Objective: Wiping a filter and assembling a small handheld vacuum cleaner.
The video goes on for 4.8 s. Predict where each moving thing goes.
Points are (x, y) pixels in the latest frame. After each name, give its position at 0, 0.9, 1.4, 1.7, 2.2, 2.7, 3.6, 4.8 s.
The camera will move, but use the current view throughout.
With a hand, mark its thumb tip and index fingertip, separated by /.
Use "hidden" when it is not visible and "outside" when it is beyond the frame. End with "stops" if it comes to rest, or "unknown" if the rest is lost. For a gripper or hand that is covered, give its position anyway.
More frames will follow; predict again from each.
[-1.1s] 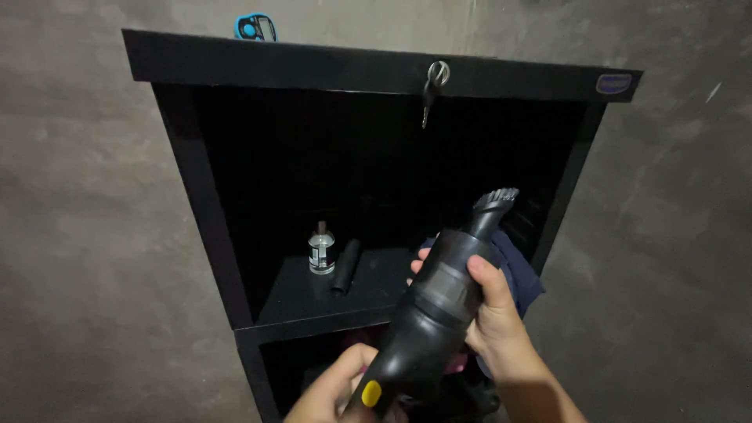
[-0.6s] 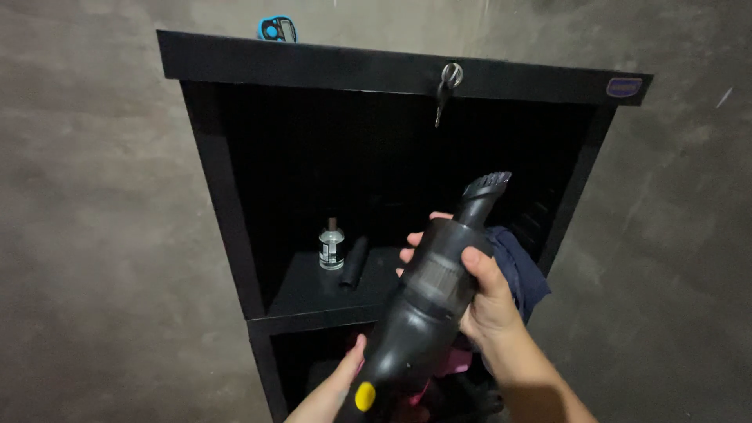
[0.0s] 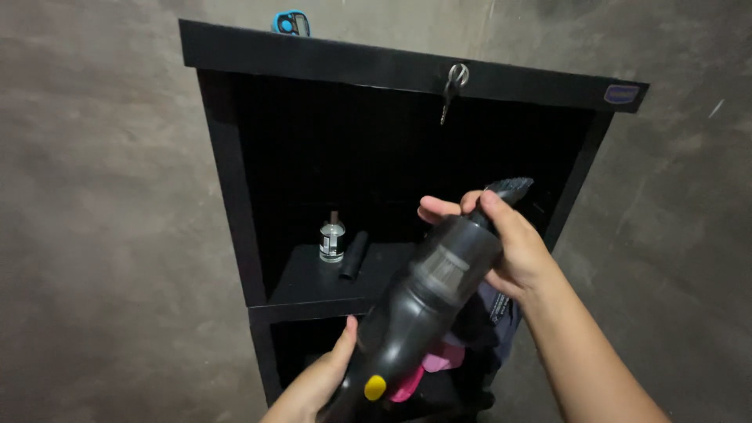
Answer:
black handheld vacuum cleaner: (421, 303) (410, 304) (398, 304) (390, 308) (391, 285) (370, 312) (374, 309) (381, 304)
left hand: (348, 316)/(369, 340) (336, 325)/(352, 339) (342, 342)/(337, 335) (346, 345)/(330, 330) (355, 333)/(362, 333) (347, 284)/(366, 278) (361, 289)/(371, 278) (380, 281)/(377, 275)
right hand: (487, 191)/(465, 209) (492, 190)/(445, 189) (473, 198)/(443, 203) (474, 200)/(444, 204) (437, 347)/(429, 317) (434, 366)/(412, 370) (460, 363)/(436, 360) (459, 375)/(460, 365)

